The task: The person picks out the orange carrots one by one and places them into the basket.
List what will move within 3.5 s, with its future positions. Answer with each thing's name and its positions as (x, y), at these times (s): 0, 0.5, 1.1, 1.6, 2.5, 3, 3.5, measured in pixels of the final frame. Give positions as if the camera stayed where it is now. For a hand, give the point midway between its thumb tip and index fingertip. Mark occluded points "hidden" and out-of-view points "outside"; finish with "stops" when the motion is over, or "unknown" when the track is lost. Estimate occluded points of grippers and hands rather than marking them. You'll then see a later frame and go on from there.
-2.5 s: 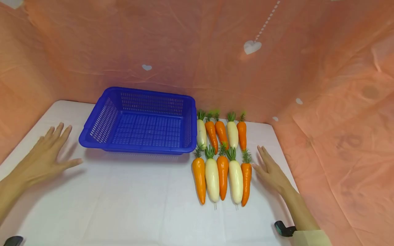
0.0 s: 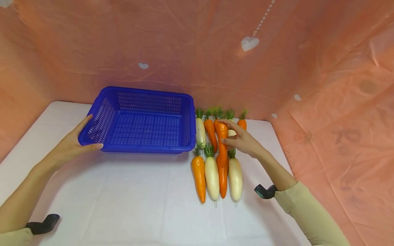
orange carrot: (222, 139) (198, 128) (169, 119) (149, 117) (118, 123) (115, 128) (116, 128)
right hand: (217, 130) (192, 115) (162, 109) (142, 109) (111, 115) (110, 121) (123, 115)

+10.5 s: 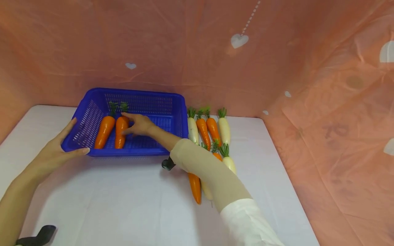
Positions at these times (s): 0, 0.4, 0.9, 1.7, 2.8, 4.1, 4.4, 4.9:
orange carrot: (213, 130) (213, 130) (213, 130) (213, 130) (210, 129) (176, 117) (161, 120) (146, 127)
right hand: (119, 123) (133, 116) (165, 109) (206, 116) (205, 125) (170, 107) (155, 112) (139, 119)

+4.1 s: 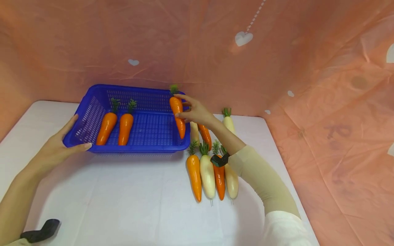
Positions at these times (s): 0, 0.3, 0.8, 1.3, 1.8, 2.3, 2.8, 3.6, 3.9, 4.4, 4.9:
orange carrot: (178, 115) (163, 118) (148, 124) (139, 128) (134, 128) stops
white radish: (231, 181) (231, 181) (231, 181) (231, 181) (231, 181) (231, 181) (231, 181) (231, 181) (231, 181) (245, 171) (246, 172)
right hand: (172, 105) (157, 109) (141, 116) (133, 119) (136, 117) (158, 113) (188, 121) (215, 157) (218, 164) (215, 164) (214, 162)

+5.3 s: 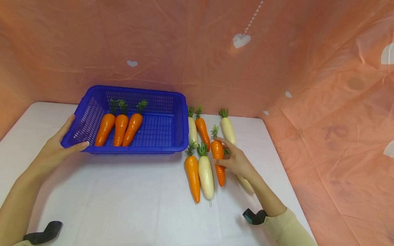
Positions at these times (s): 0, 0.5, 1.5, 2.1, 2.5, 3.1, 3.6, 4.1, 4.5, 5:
orange carrot: (219, 161) (203, 140) (159, 122) (145, 127) stops
right hand: (212, 150) (197, 127) (151, 111) (139, 117) (137, 120) (151, 108) (180, 107) (198, 118) (197, 126) (197, 123)

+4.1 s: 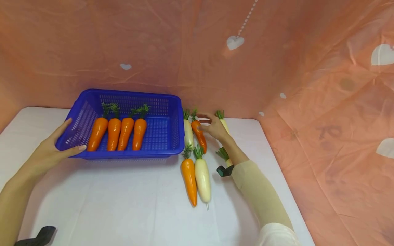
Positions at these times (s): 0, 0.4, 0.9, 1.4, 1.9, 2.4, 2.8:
orange carrot: (199, 135) (200, 134) (200, 132) (199, 128) (187, 119) (162, 117) (150, 123)
right hand: (194, 121) (193, 128) (193, 125) (193, 117) (183, 107) (158, 106) (147, 112)

